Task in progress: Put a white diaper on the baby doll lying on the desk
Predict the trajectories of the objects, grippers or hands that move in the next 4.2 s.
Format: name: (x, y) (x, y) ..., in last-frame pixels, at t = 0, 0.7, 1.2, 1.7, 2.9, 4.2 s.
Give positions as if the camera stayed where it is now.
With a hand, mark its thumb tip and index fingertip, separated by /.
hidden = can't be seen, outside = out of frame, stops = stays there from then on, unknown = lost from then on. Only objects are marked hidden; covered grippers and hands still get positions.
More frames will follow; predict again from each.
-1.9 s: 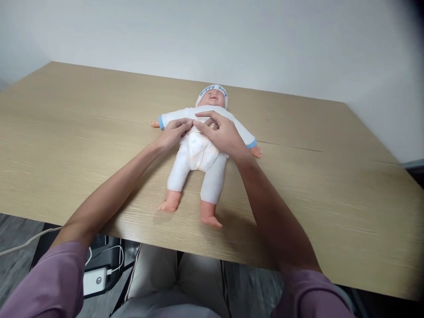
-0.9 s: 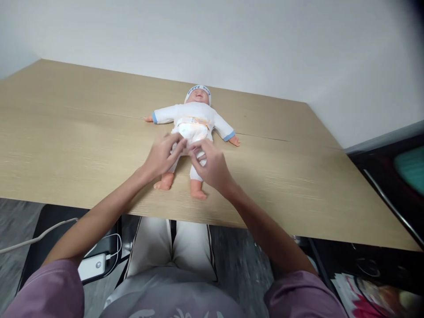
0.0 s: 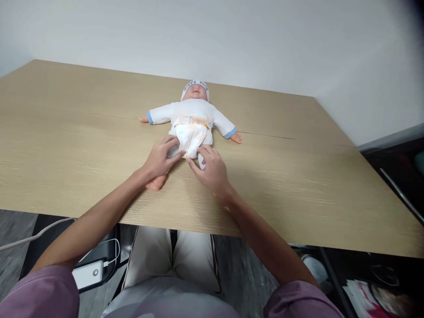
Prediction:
baby doll in white clothes: (191, 128) (191, 129) (190, 130) (190, 130) (191, 131) (168, 295)
white diaper: (191, 137) (189, 140) (189, 140) (189, 140) (190, 141) (194, 298)
left hand: (185, 151)/(180, 153) (184, 153)/(178, 147) (185, 146)/(183, 145) (183, 144)/(184, 145) (173, 121)/(165, 116) outside/(129, 302)
right hand: (189, 159)/(192, 157) (193, 153)/(199, 154) (195, 151)/(202, 160) (195, 150)/(197, 152) (212, 116)/(216, 117) (188, 247)/(181, 236)

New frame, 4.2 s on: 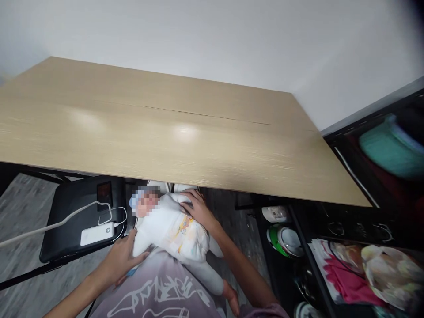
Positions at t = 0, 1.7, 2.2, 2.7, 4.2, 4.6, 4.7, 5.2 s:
white diaper: (188, 240) (217, 264) (210, 231) (204, 201) (201, 196) (207, 196) (205, 192) (205, 192)
left hand: (147, 251)/(139, 241) (205, 234)/(204, 225) (203, 231)/(206, 219) (192, 240)/(199, 227) (195, 247)/(202, 235) (196, 246)/(200, 236) (196, 248)/(200, 236) (196, 253)/(205, 239)
right hand: (184, 203)/(179, 195) (205, 248)/(203, 249) unknown

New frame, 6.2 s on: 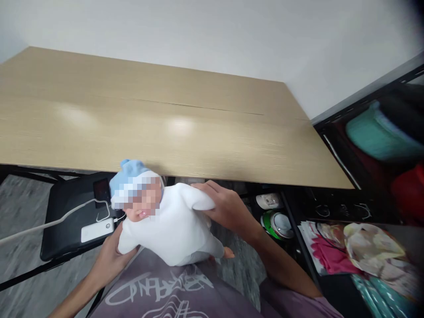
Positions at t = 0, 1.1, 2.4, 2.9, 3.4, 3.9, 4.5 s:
baby doll in white clothes: (174, 228) (185, 146) (184, 97) stops
white diaper: (191, 206) (191, 206) (191, 206) (191, 206) (191, 206) (191, 206) (202, 214)
left hand: (139, 242)/(137, 224) (162, 138)/(151, 134) (166, 98)/(153, 91) (160, 102)/(144, 90) (154, 128)/(146, 120) (176, 206)/(174, 202) (200, 226)/(195, 203)
right hand: (197, 202)/(189, 189) (209, 142)/(213, 141) (205, 102)/(215, 93) (204, 107)/(222, 94) (209, 133)/(223, 120) (208, 199)/(211, 194) (208, 223)/(212, 214)

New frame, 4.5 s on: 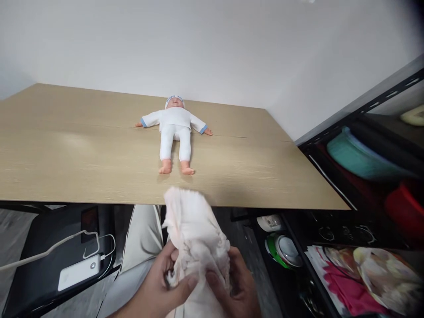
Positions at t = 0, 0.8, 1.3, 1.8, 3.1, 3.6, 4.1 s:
baby doll in white clothes: (176, 125) (176, 125) (176, 125) (176, 125) (180, 117) (178, 116) (175, 124)
white diaper: (197, 252) (173, 222) (170, 202) (170, 198) (176, 168) (175, 155) (174, 152)
left hand: (194, 270)/(190, 238) (169, 223)/(167, 223) (154, 209)/(152, 213) (163, 167)/(190, 160) (190, 120)/(192, 113) (187, 117)/(189, 111) (177, 147)/(180, 135)
right hand: (204, 265)/(208, 252) (187, 216)/(194, 205) (160, 199)/(164, 181) (159, 199)/(164, 181) (166, 146)/(168, 136) (174, 142)/(172, 143) (188, 144)/(180, 133)

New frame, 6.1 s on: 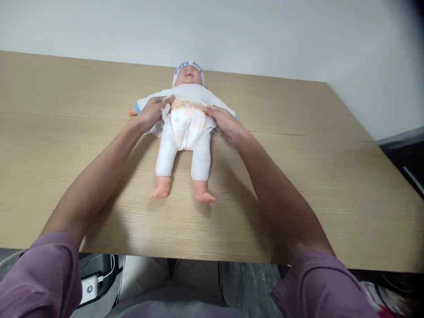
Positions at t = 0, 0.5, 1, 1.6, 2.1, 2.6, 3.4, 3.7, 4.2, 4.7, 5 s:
white diaper: (187, 125) (186, 147) (184, 152) (184, 152) (183, 152) (185, 154) (182, 157) (185, 152) (179, 151) stops
right hand: (200, 104)/(202, 113) (214, 127)/(216, 138) (219, 149)/(228, 152) (218, 150)/(226, 149) (216, 148)/(225, 149) (226, 144)/(229, 150) (209, 155)/(199, 135) (221, 131)/(210, 125) (170, 135)/(170, 122) (171, 135)/(170, 117) (172, 125)/(172, 116)

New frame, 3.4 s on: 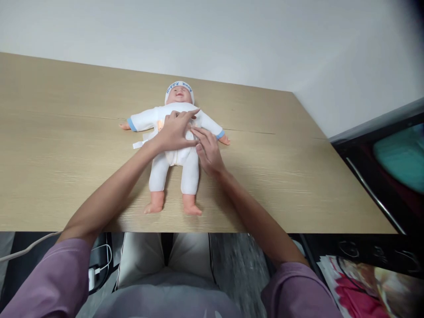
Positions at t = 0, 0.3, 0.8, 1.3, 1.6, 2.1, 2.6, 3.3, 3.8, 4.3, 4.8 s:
left hand: (197, 140)/(201, 112) (157, 127)/(154, 120) (146, 139)/(136, 144) (170, 119)/(158, 132) (166, 115)/(162, 129) (165, 122)/(159, 120) (171, 165)/(164, 165) (173, 163)/(164, 164) (173, 164)/(163, 156) (174, 165)/(168, 159) (173, 160)/(171, 152)
right hand: (197, 145)/(189, 131) (205, 126)/(197, 122) (165, 131)/(165, 120) (166, 131)/(165, 116) (166, 122)/(166, 115) (176, 125)/(169, 114) (181, 180)/(179, 178) (180, 165)/(181, 167) (181, 163)/(187, 160) (180, 164)/(185, 167) (179, 160)/(181, 163)

